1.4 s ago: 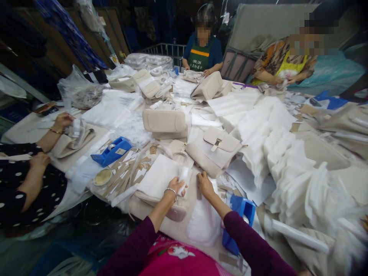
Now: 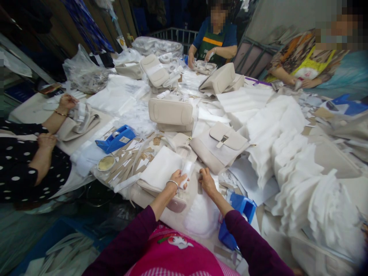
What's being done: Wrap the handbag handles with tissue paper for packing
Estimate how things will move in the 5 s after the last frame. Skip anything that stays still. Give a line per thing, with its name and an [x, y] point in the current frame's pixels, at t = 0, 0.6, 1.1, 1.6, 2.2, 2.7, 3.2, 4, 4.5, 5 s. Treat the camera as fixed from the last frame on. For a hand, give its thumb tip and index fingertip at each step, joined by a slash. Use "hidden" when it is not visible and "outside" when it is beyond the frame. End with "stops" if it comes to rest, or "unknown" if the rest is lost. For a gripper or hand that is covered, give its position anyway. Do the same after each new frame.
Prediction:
right hand: [204, 181]/[200, 174] [203, 181]/[199, 173] [200, 179]/[192, 177] [225, 204]/[216, 209] [197, 182]/[200, 181] [201, 179]/[203, 183] [201, 177]/[200, 180] [190, 179]/[192, 181] [184, 176]/[187, 179] [186, 176]/[188, 178]

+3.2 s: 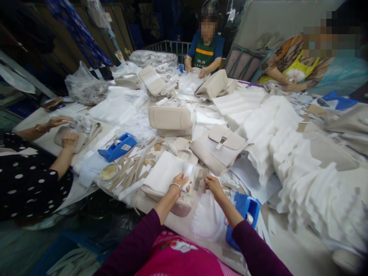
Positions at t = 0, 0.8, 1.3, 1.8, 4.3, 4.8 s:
beige handbag with white sheet over flap: [169, 180] [166, 182] [164, 183] [163, 183] [163, 184] [166, 180]
white tissue strap wrap: [187, 176] [184, 176] [184, 177] [184, 177] [182, 183] [186, 176]
right hand: [203, 179]/[202, 182] [193, 182]/[195, 184] [187, 178]/[190, 181] [188, 179]/[191, 180] [193, 176]/[180, 176] [231, 176]/[228, 171]

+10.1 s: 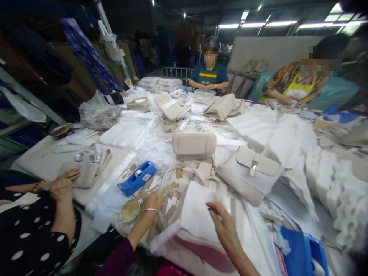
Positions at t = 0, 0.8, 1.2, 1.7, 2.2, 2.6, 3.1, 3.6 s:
beige handbag with white sheet over flap: [206, 226] outside outside [218, 265] [220, 263] [216, 265] [214, 262] [212, 266]
left hand: [162, 199]/[160, 200] outside/[198, 244] [205, 240]/[208, 232] [206, 193]/[207, 193] [208, 197]/[210, 194] [211, 213]/[209, 199] [209, 211]/[206, 205] [205, 210]/[205, 204]
right hand: [212, 211]/[207, 206] [221, 217]/[214, 214] [217, 163]/[216, 157] [217, 241]/[203, 228] [210, 255]/[203, 239] [209, 251]/[202, 239] [211, 221]/[209, 228] [211, 216]/[202, 213]

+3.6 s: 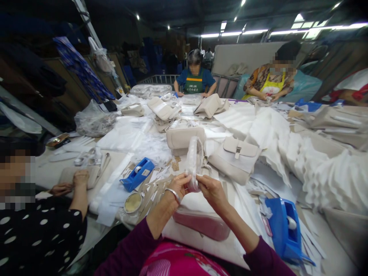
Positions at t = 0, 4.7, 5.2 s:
beige handbag with white sheet over flap: [200, 210] [201, 196] [201, 197]
right hand: [200, 183]/[193, 183] [194, 187]/[193, 185] [192, 183]/[195, 185]

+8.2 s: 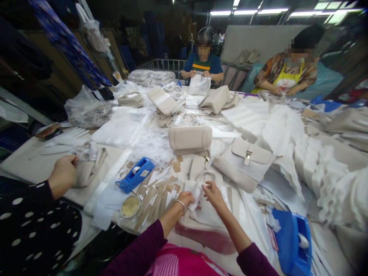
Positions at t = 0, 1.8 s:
left hand: [196, 201]/[195, 200] [202, 194]/[201, 194]
right hand: [202, 189]/[202, 186] [219, 186]/[219, 180]

